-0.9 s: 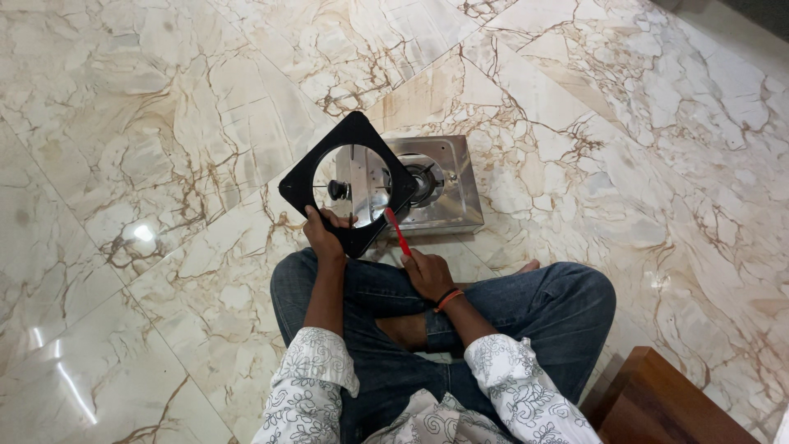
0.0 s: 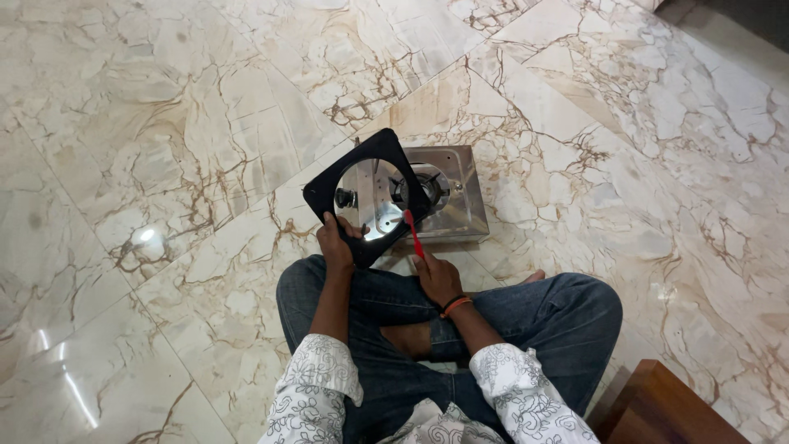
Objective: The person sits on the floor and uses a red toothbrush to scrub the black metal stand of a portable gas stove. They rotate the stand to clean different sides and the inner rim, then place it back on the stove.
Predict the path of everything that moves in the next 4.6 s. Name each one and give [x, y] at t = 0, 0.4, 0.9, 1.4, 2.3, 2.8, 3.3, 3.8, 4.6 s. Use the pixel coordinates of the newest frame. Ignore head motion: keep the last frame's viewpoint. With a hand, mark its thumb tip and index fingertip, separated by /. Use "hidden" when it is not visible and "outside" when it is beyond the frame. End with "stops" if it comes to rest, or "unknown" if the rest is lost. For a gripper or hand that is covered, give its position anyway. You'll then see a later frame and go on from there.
red toothbrush: [415, 237] [415, 236] [409, 238] [410, 237] [401, 243] [387, 251] [392, 250] [404, 242] [440, 216]
left hand: [323, 214]/[347, 229] [317, 214]/[343, 227] [320, 210]/[346, 226] [320, 211]/[347, 226] [321, 210]/[348, 227] [326, 211]/[352, 219] [326, 210]/[353, 220] [319, 210]/[346, 222] [337, 208]/[358, 228]
right hand: [413, 258]/[418, 262] [415, 258]/[420, 262] [410, 259]/[414, 259] [412, 256]/[415, 258] [405, 262]/[411, 266] [395, 270]/[404, 273] [401, 267]/[411, 271] [411, 257]/[419, 261] [439, 239]/[436, 255]

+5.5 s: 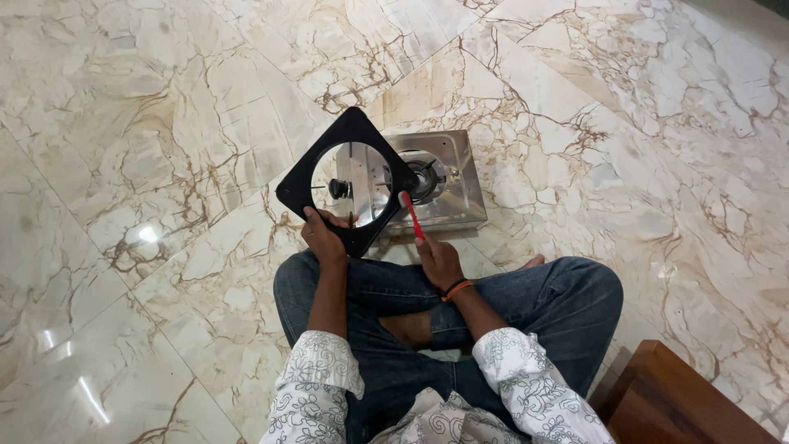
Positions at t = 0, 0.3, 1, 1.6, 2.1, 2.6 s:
left hand: [306, 209]/[333, 219] [311, 209]/[336, 220] [311, 209]/[338, 218] [332, 205]/[348, 222] [343, 202]/[348, 206] [364, 209]/[352, 198]
right hand: [417, 241]/[418, 243] [408, 247]/[413, 251] [417, 240]/[419, 242] [408, 248]/[415, 258] stops

